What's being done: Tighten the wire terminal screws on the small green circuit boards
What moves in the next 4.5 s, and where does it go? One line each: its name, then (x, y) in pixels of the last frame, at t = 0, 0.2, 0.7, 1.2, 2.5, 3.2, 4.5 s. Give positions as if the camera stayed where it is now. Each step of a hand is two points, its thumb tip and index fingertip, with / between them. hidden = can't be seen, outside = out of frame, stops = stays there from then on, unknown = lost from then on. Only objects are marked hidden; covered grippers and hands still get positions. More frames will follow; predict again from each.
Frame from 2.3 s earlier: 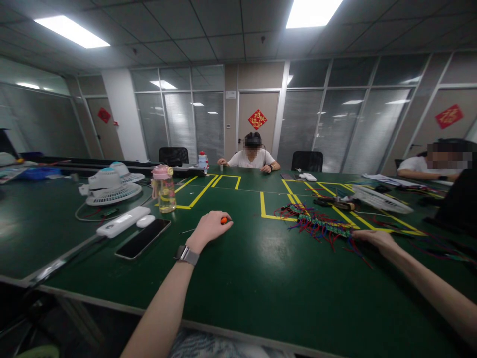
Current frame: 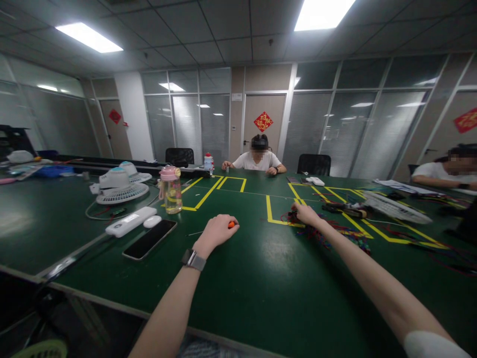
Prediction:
orange and black screwdriver: (223, 226) (223, 226) (223, 225) (223, 226) (224, 226) (224, 226) (236, 230)
small green circuit board with red and blue wires: hidden hidden hidden hidden (264, 216) (258, 223) (241, 259)
left hand: (239, 226)/(238, 227) (239, 226)/(238, 226) (239, 226)/(238, 227) (239, 226)/(238, 227) (239, 226)/(238, 227) (239, 226)/(238, 227) (235, 203)/(237, 211)
right hand: (300, 215)/(292, 210) (300, 215)/(292, 210) (301, 215)/(292, 209) (298, 214)/(289, 210) (270, 215)/(261, 212) (262, 220)/(254, 218) (246, 264)/(243, 251)

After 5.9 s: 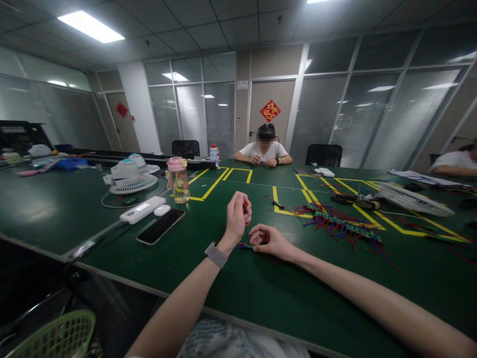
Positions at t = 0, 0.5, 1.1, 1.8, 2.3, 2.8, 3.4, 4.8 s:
orange and black screwdriver: (244, 219) (257, 215) (255, 215) (254, 215) (253, 215) (253, 216) (253, 217) (249, 218)
left hand: (244, 194)/(248, 204) (266, 204)/(268, 200) (261, 201)/(266, 197) (259, 201)/(264, 197) (257, 200)/(263, 197) (257, 200)/(263, 197) (256, 201)/(264, 198) (259, 202)/(260, 197)
right hand: (252, 252)/(250, 237) (253, 251)/(247, 242) (278, 207)/(275, 205) (287, 202)/(286, 202) (295, 199)/(294, 200) (291, 188)/(295, 186) (257, 244)/(248, 237) (251, 250)/(252, 248)

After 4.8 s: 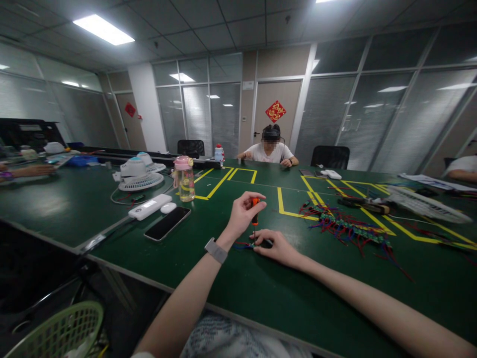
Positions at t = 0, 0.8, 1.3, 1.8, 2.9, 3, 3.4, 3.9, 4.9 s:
small green circuit board with red and blue wires: (253, 246) (254, 247) (254, 245) (253, 246) (252, 245) (251, 245) (247, 238) stops
left hand: (265, 202)/(266, 197) (258, 196)/(265, 194) (261, 199)/(267, 198) (257, 198)/(266, 195) (257, 202)/(258, 201) (253, 197)/(258, 197) (253, 196)/(257, 192) (250, 195)/(256, 190) (248, 194)/(253, 187)
right hand: (256, 250)/(256, 248) (254, 251)/(251, 247) (254, 251)/(251, 248) (254, 251)/(251, 248) (254, 251)/(250, 247) (252, 250)/(249, 246) (247, 242)/(245, 238) (250, 241)/(245, 239) (252, 242)/(245, 238)

